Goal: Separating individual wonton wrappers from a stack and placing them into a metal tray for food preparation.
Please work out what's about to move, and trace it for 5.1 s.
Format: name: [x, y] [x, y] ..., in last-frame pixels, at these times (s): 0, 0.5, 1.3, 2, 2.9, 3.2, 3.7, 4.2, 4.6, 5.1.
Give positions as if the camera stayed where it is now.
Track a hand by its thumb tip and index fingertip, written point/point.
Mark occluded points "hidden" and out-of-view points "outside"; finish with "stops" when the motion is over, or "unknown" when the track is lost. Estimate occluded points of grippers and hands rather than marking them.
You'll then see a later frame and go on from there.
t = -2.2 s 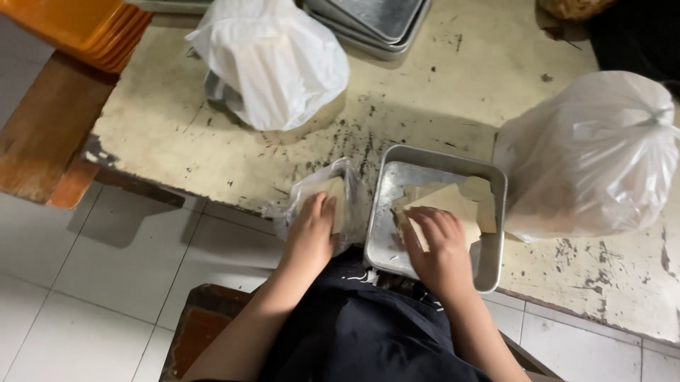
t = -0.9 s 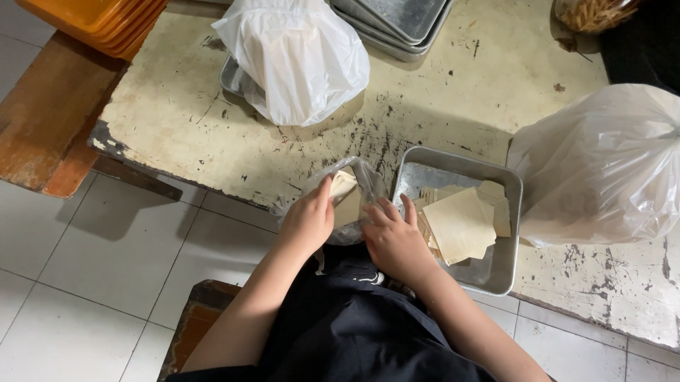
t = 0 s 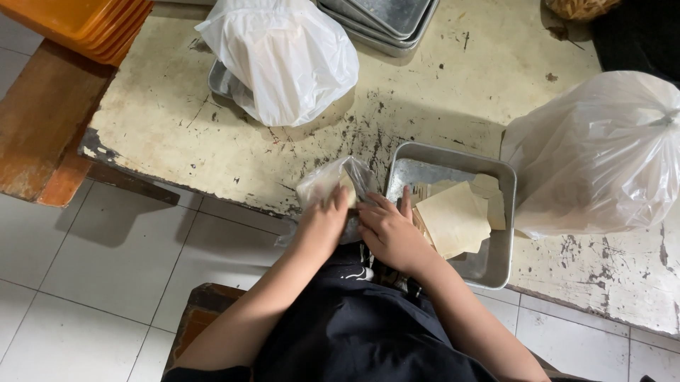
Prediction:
small clear plastic bag: [338, 191] [337, 191] [348, 192] [432, 113] stops
thin stack of wonton wrappers: [334, 191] [334, 195] [312, 191] [352, 212] [374, 218] [385, 229] [414, 229] [421, 230] [402, 237] [370, 225]
single wonton wrapper: hidden hidden hidden hidden [488, 209] [465, 215] [471, 210] [471, 210] [471, 210] hidden
single wonton wrapper: hidden hidden hidden hidden hidden hidden hidden hidden [435, 237] [463, 216]
left hand: [342, 208]/[343, 188] [342, 222]/[339, 194] [299, 189]/[296, 182] [350, 205]/[349, 201] [357, 203]/[361, 204] [370, 216]/[376, 212] [412, 224]/[405, 226] [424, 240]/[424, 237] [393, 231]/[393, 232] [354, 214]/[357, 210]
right hand: [358, 230]/[362, 230] [358, 225]/[365, 225] [355, 212]/[363, 215] [386, 215]/[394, 185] [497, 221]/[515, 197] [483, 229]/[490, 205] [433, 243]/[446, 229] [433, 234]/[437, 244] [457, 240]/[447, 245] [489, 218]/[507, 207]

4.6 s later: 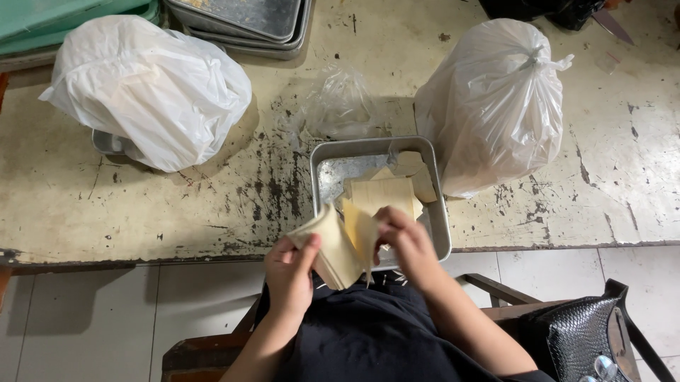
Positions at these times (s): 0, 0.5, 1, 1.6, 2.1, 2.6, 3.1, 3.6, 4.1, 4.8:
thin stack of wonton wrappers: [327, 245] [294, 242] [292, 246] [326, 236] [342, 237] [314, 234] [340, 238] [310, 238] [329, 242] [313, 245]
single wonton wrapper: [361, 233] [389, 201] [385, 200] [383, 203] hidden hidden hidden hidden hidden hidden
single wonton wrapper: hidden hidden hidden hidden [372, 214] [381, 204] [385, 205] hidden hidden hidden
left hand: [315, 243]/[318, 242] [273, 238]/[278, 232] [272, 239]/[278, 233] [314, 228]/[314, 225] [337, 225]/[332, 225] [306, 223]/[302, 228] [335, 241]/[337, 227] [295, 232]/[300, 218] [317, 241]/[320, 224] [302, 235]/[306, 222]
right hand: [382, 230]/[374, 238] [412, 195]/[426, 179] [409, 206]/[403, 200] [399, 219]/[403, 198] [389, 213]/[395, 193] [408, 200]/[409, 197] [350, 253]/[357, 242] [402, 200]/[405, 192] [366, 228]/[371, 204] [406, 203]/[421, 215]

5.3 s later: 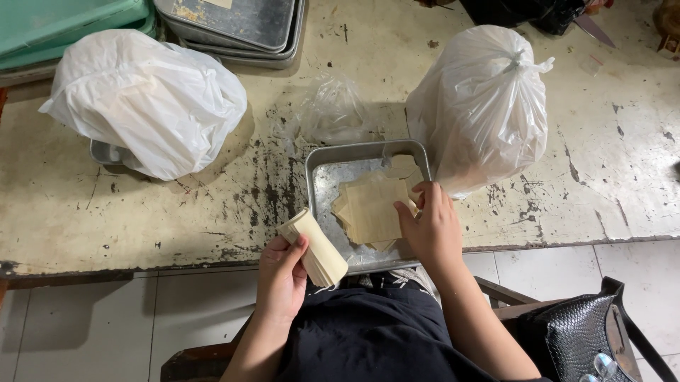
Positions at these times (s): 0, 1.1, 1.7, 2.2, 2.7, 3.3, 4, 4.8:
thin stack of wonton wrappers: [314, 247] [309, 247] [329, 250] [334, 244] [320, 244] [315, 246] [316, 246] [337, 238]
left hand: [301, 240]/[307, 228] [294, 239]/[301, 224] [317, 246]/[323, 228] [337, 254]/[339, 238] [311, 248]/[310, 229] [309, 247]/[309, 227] [302, 247]/[304, 227] [331, 244]/[340, 241]
right hand: [399, 208]/[417, 196] [401, 197]/[399, 186] [348, 250]/[357, 221] [340, 262]/[337, 238] [390, 213]/[388, 203] [402, 211]/[420, 218] [398, 203]/[415, 217] [341, 255]/[335, 237]

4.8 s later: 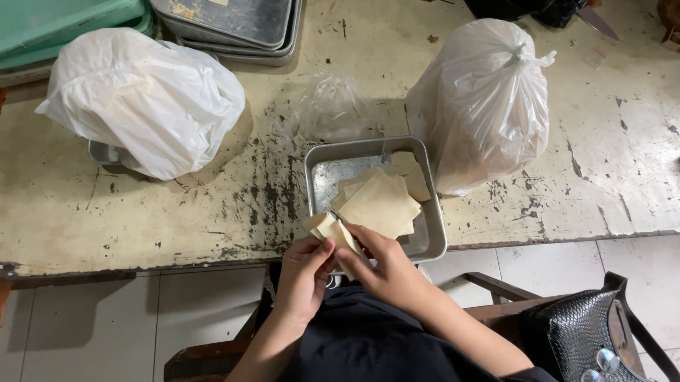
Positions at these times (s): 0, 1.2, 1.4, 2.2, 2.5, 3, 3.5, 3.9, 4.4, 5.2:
thin stack of wonton wrappers: [336, 237] [327, 239] [344, 242] [321, 240] [351, 244] [380, 204] [417, 207] stops
left hand: [329, 242]/[339, 239] [313, 243]/[317, 235] [331, 245]/[342, 240] [301, 239]/[307, 233] [329, 247]/[336, 238] [361, 203]/[351, 203] [403, 233]/[394, 196] [417, 226]/[397, 192] [506, 79]/[532, 33] [524, 73]/[514, 49]
right hand: [339, 254]/[333, 236] [359, 248]/[370, 205] [359, 237]/[356, 247] [391, 204]/[393, 185] [372, 224]/[360, 191] [400, 205]/[405, 197] [423, 198]/[423, 187] [555, 89]/[560, 73] [515, 61]/[518, 74] [563, 51]/[553, 67]

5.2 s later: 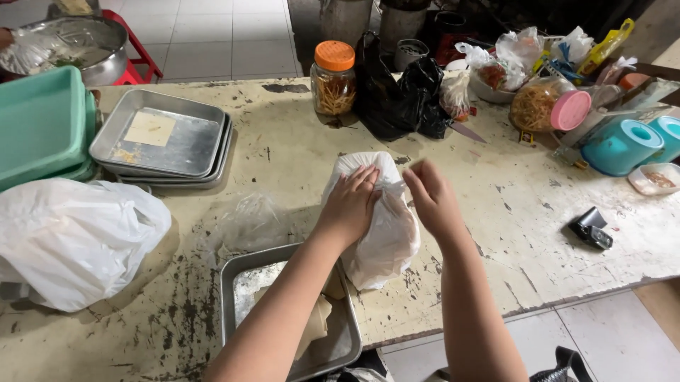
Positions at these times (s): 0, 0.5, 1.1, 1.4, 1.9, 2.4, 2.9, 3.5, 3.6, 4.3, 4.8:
white plastic bag of wrapper blocks: [374, 221] [378, 219] [379, 221] [385, 222] [374, 219] [375, 226] [370, 213] [378, 271] [383, 275] stops
thick stack of wonton wrappers: hidden hidden hidden hidden hidden hidden [383, 230] [383, 230] [383, 230] [382, 217] [395, 196]
left hand: [384, 189]/[379, 170] [386, 187]/[380, 170] [369, 193]/[372, 175] [359, 197]/[363, 193] [420, 305]/[407, 296] [409, 335]/[385, 314] [324, 221]/[325, 188] [356, 225]/[351, 221] [356, 282]/[354, 276] [331, 333]/[310, 288] [329, 335]/[307, 291]
right hand: [400, 174]/[403, 183] [389, 171]/[397, 175] [393, 196]/[409, 177] [433, 232]/[430, 206] [408, 306]/[395, 273] [397, 327]/[413, 296] [441, 237]/[429, 199] [410, 255]/[401, 243] [427, 278]/[414, 271] [366, 241]/[378, 214] [402, 208]/[405, 212]

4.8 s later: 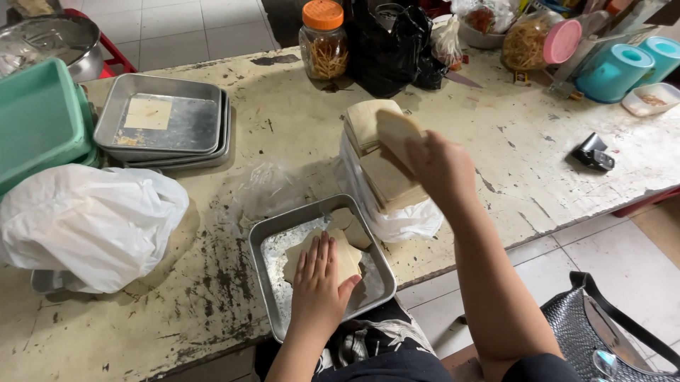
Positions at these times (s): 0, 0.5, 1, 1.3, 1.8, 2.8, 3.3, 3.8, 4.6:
thick stack of wonton wrappers: [402, 138] [544, 229] [562, 314] [518, 307] [506, 313] [277, 317] [273, 332] [253, 329] [280, 324]
single wonton wrapper: hidden hidden hidden hidden hidden hidden [305, 294] [320, 271] hidden
left hand: [359, 277]/[332, 239] [430, 293]/[430, 270] [435, 254]/[484, 273] [419, 247]/[484, 260] [380, 253]/[440, 254] [270, 317]/[271, 325] [262, 328]/[258, 322] [221, 329]/[227, 334] [262, 329]/[267, 324]
right hand: [414, 142]/[416, 148] [557, 234]/[556, 227] [547, 279]/[539, 270] [543, 294]/[529, 275] [479, 278]/[474, 264] [270, 343]/[280, 297] [326, 281]/[319, 268] [334, 258]/[332, 239] [332, 275]/[332, 246]

